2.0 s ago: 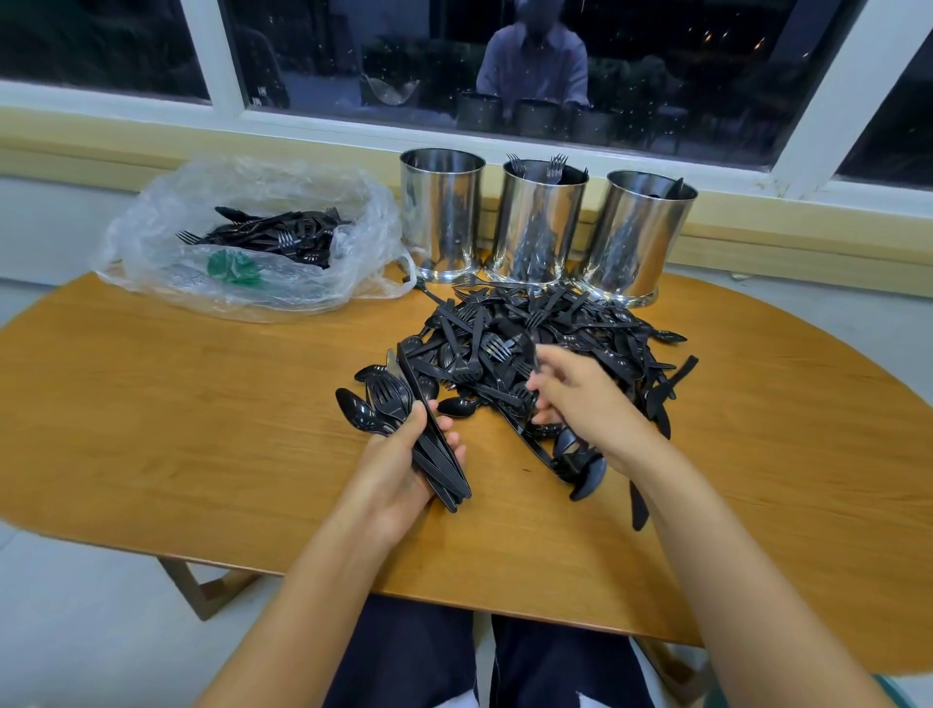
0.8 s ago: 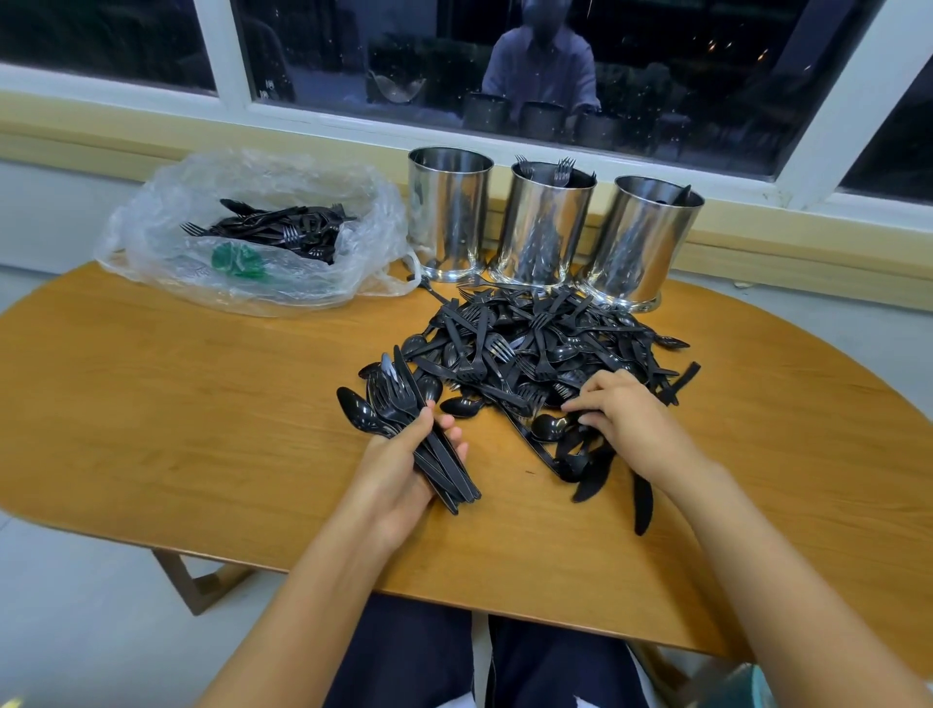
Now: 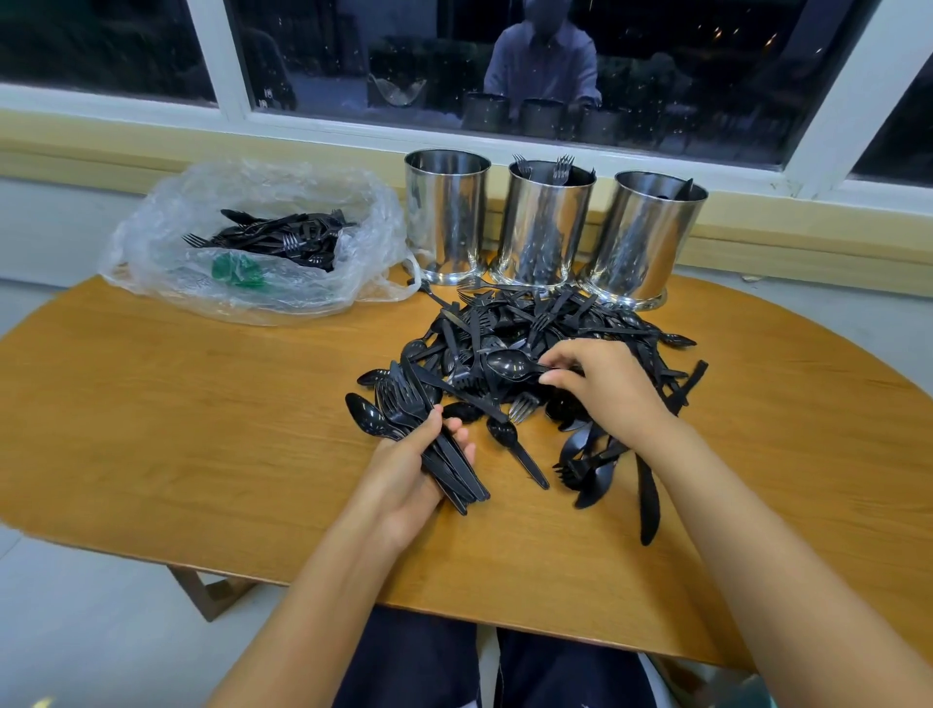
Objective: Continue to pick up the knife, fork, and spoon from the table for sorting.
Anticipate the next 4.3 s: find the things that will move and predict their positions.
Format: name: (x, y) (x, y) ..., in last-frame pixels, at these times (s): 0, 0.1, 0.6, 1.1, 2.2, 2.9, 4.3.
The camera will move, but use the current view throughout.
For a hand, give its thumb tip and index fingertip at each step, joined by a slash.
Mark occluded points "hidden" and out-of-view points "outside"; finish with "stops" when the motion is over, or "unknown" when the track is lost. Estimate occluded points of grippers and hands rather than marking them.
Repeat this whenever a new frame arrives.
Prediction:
bunch of black plastic cutlery: (421, 436) (420, 435) (433, 439) (437, 437) (396, 439) (405, 441) (298, 428)
black plastic spoon: (539, 369) (536, 370) (459, 409) (431, 433) hidden hidden hidden
black plastic spoon: (515, 448) (515, 448) (515, 448) (515, 448) (515, 448) (388, 440) hidden
left hand: (447, 413)/(459, 411) (447, 411)/(457, 409) (463, 388)/(490, 406) (466, 408)/(480, 403) (425, 417)/(436, 415) (434, 421)/(447, 415) (336, 400)/(346, 397)
right hand: (543, 372)/(536, 359) (559, 377)/(535, 360) (473, 423)/(469, 407) (494, 390)/(489, 379) (502, 457)/(518, 430) (567, 317)/(598, 339) (403, 349)/(385, 342)

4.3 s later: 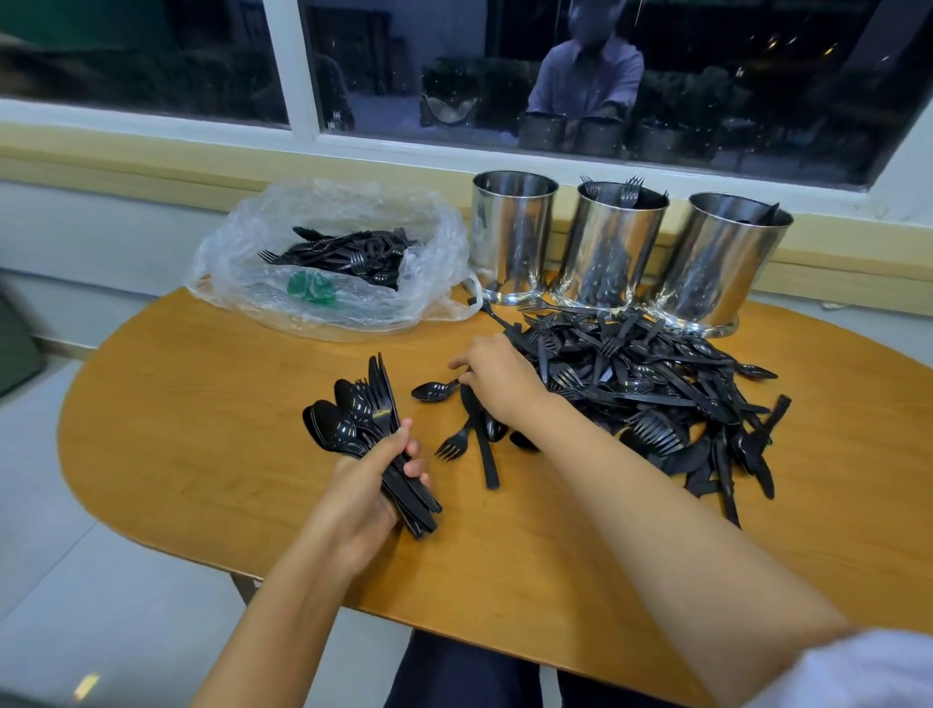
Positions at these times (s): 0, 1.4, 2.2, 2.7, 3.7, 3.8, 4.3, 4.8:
bunch of black plastic cutlery: (376, 448) (465, 448) (364, 462) (375, 466) (406, 439) (396, 440) (390, 455) (410, 450)
black plastic spoon: (449, 388) (468, 464) hidden hidden hidden hidden hidden hidden
black plastic knife: (483, 439) hidden (445, 446) (465, 442) (435, 434) (426, 435) hidden hidden
black plastic fork: (465, 432) (465, 432) (465, 432) (465, 432) (465, 432) (465, 432) (493, 450) (510, 340)
left hand: (414, 422)/(421, 419) (500, 413)/(515, 428) (403, 421)/(398, 439) (416, 428)/(406, 445) (441, 414)/(456, 425) (432, 413)/(442, 431) (431, 426)/(440, 443) (440, 417)/(451, 430)
right hand: (470, 370)/(451, 361) (494, 465)/(491, 459) (439, 455)/(419, 439) (459, 439)/(448, 436) (480, 453)/(478, 461) (497, 431)/(491, 436) (504, 422)/(480, 413) (522, 348)/(504, 328)

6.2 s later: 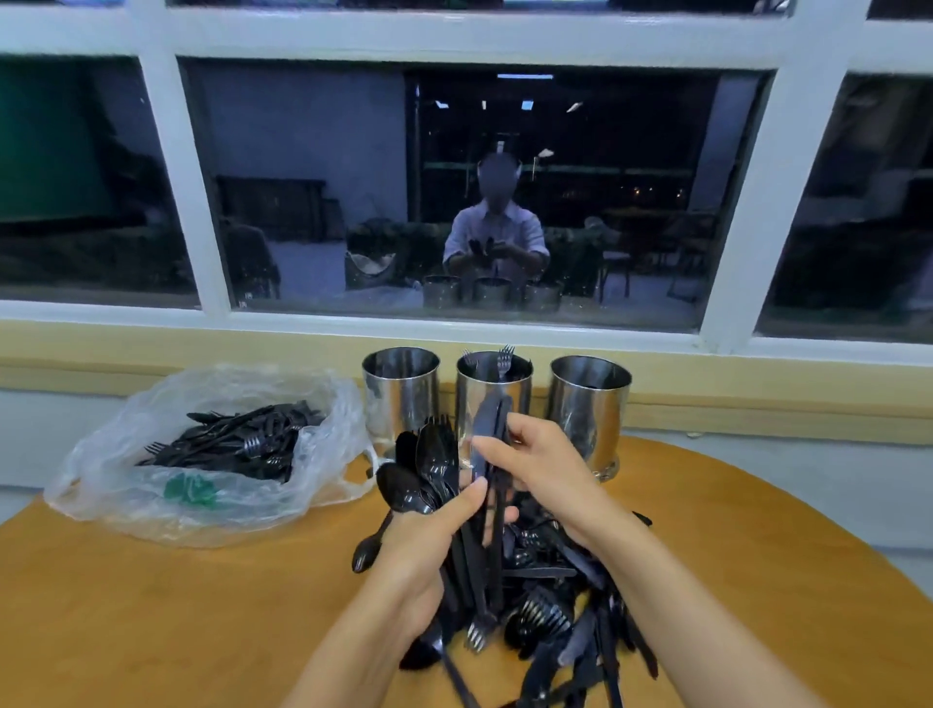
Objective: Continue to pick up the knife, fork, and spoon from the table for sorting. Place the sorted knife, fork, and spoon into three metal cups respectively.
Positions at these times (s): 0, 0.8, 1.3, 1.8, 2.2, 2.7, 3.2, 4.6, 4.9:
bunch of black plastic cutlery: (443, 514) (347, 426) (373, 431) (413, 476) (418, 477) (412, 485) (416, 488) (422, 440) (443, 452)
bunch of black plastic knives: (494, 482) (405, 332) (397, 366) stops
bunch of black plastic forks: hidden hidden (394, 420) (458, 460) (476, 452) (475, 440) (486, 442) (487, 368) (491, 366)
left hand: (491, 487)/(495, 488) (375, 402)/(389, 413) (410, 407)/(427, 418) (461, 453)/(468, 451) (463, 445)/(483, 445) (457, 463)/(471, 475) (457, 457)/(481, 469) (465, 420)/(461, 426) (492, 445)/(496, 453)
right hand: (465, 432)/(472, 448) (396, 321)/(401, 330) (378, 373)/(374, 373) (451, 407)/(436, 397) (474, 396)/(462, 405) (432, 418)/(436, 426) (452, 419)/(448, 425) (462, 336)/(478, 327) (443, 411)/(450, 431)

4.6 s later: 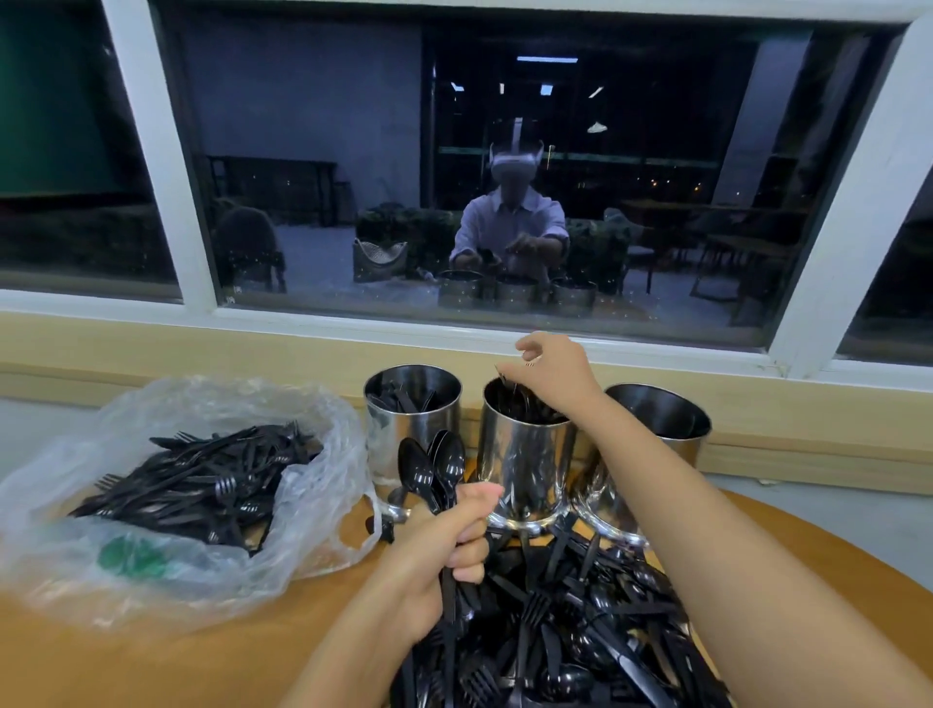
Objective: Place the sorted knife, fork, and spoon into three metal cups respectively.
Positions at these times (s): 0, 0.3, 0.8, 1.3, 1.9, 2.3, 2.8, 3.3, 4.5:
bunch of black plastic cutlery: (442, 518) (476, 563) (528, 629) (659, 459) (631, 400) (648, 425) stops
black plastic knife: hidden hidden hidden hidden hidden (556, 550) (553, 561) (519, 505) outside
black plastic fork: hidden hidden hidden hidden hidden hidden hidden (660, 575) outside
left hand: (502, 494)/(496, 498) (550, 555)/(557, 567) (594, 642)/(594, 676) (541, 578)/(557, 569) (510, 524)/(524, 523) (554, 531)/(553, 524) (552, 549)/(552, 557) (499, 459)/(494, 430) outside
right hand: (496, 363)/(514, 349) (477, 497)/(487, 527) (509, 550)/(514, 559) (687, 407)/(683, 410) (610, 401)/(631, 377) (601, 537)/(587, 523) (612, 568)/(602, 558) (673, 577)/(664, 566) outside

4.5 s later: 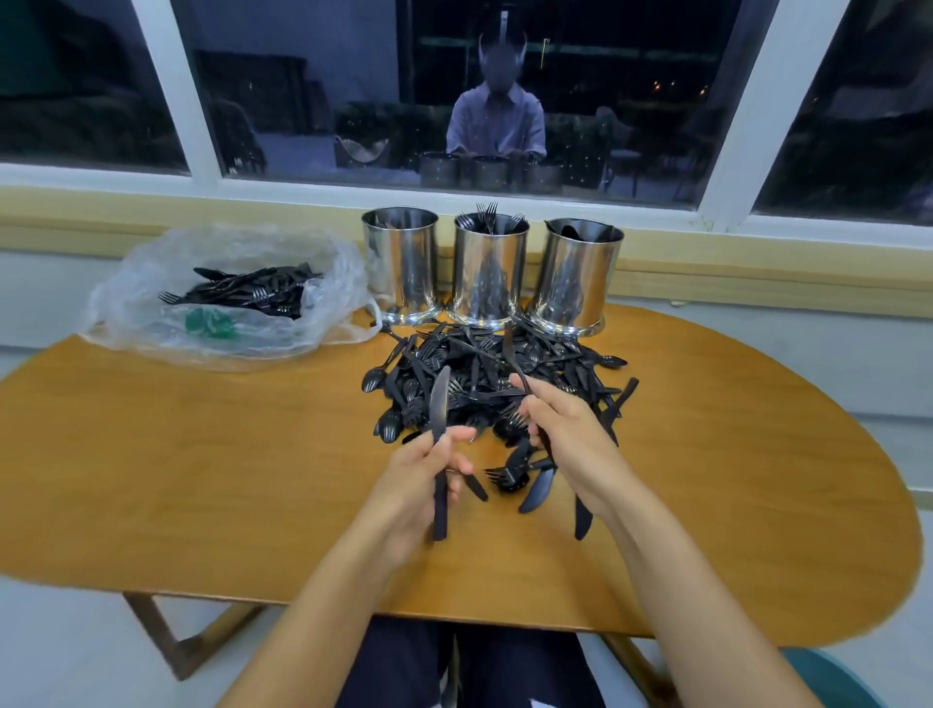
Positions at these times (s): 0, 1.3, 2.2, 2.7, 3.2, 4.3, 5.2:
black plastic knife: (440, 450) (379, 455) (394, 444) (423, 451) (452, 458) (433, 455) (441, 445)
black plastic fork: (528, 391) (372, 476) hidden hidden hidden hidden hidden
black plastic fork: hidden (478, 382) (418, 396) (417, 463) hidden hidden hidden
bunch of black plastic forks and knives: hidden (380, 477) (396, 463) (424, 484) (430, 502) (427, 480) (467, 483)
black plastic fork: (522, 470) (522, 470) (522, 470) (522, 470) (522, 470) (530, 468) (478, 474)
left hand: (448, 437)/(476, 436) (408, 440)/(404, 451) (437, 423)/(438, 430) (462, 462)/(469, 476) (470, 466)/(483, 488) (440, 463)/(457, 456) (469, 448)/(496, 455)
right hand: (528, 393)/(506, 381) (477, 369)/(472, 373) (416, 376)/(416, 381) (404, 425)/(408, 396) (426, 410)/(427, 391) (550, 458)/(540, 441) (492, 510)/(490, 495)

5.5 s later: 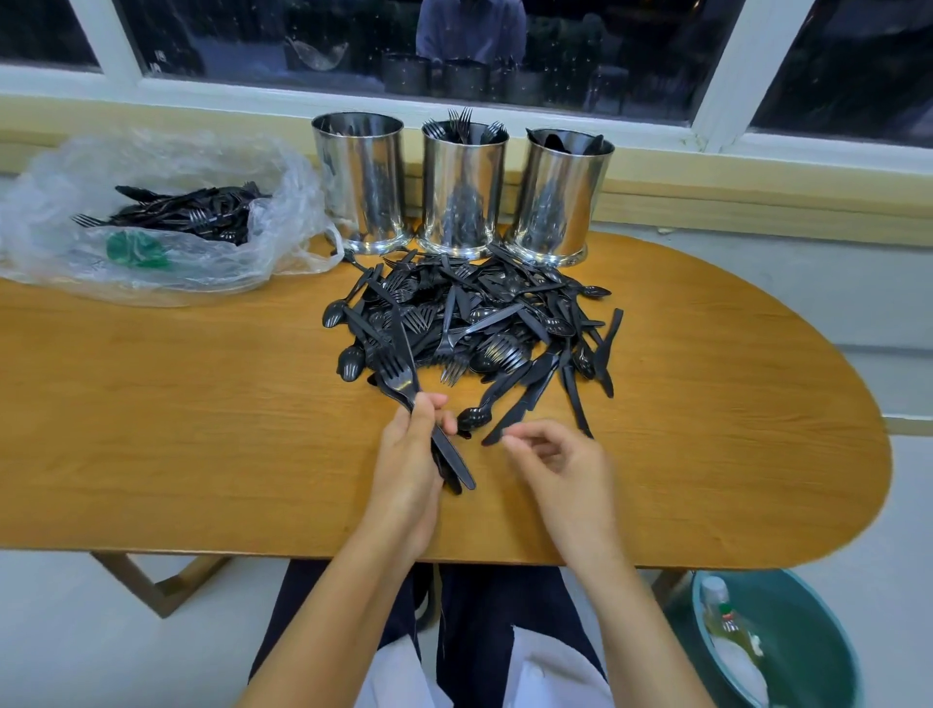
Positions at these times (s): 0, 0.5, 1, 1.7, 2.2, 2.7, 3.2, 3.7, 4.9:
black plastic knife: (413, 377) (419, 380) (428, 388) hidden hidden hidden hidden hidden hidden
bunch of black plastic forks and knives: (423, 413) (429, 411) (431, 416) (454, 414) (415, 405) (413, 405) (456, 393) (472, 402) (452, 379)
black plastic knife: (577, 406) (568, 427) (590, 390) (497, 380) (433, 358) (429, 361) hidden hidden hidden
black plastic knife: (522, 406) (522, 406) (522, 406) (522, 406) (521, 413) (550, 389) (488, 341) (503, 382) hidden
left hand: (424, 390)/(453, 400) (425, 390)/(452, 405) (430, 392)/(456, 402) (464, 407)/(486, 417) (428, 389)/(446, 392) (426, 392)/(442, 389) (461, 386)/(479, 387) (483, 392)/(496, 423) (462, 384)/(481, 394)
right hand: (503, 442)/(500, 435) (585, 439)/(589, 409) (620, 411)/(605, 381) (504, 331)/(510, 294) (518, 425)/(499, 400) (517, 393)/(506, 391) (494, 319)/(499, 329) (487, 312)/(482, 333) (442, 333)/(442, 340)

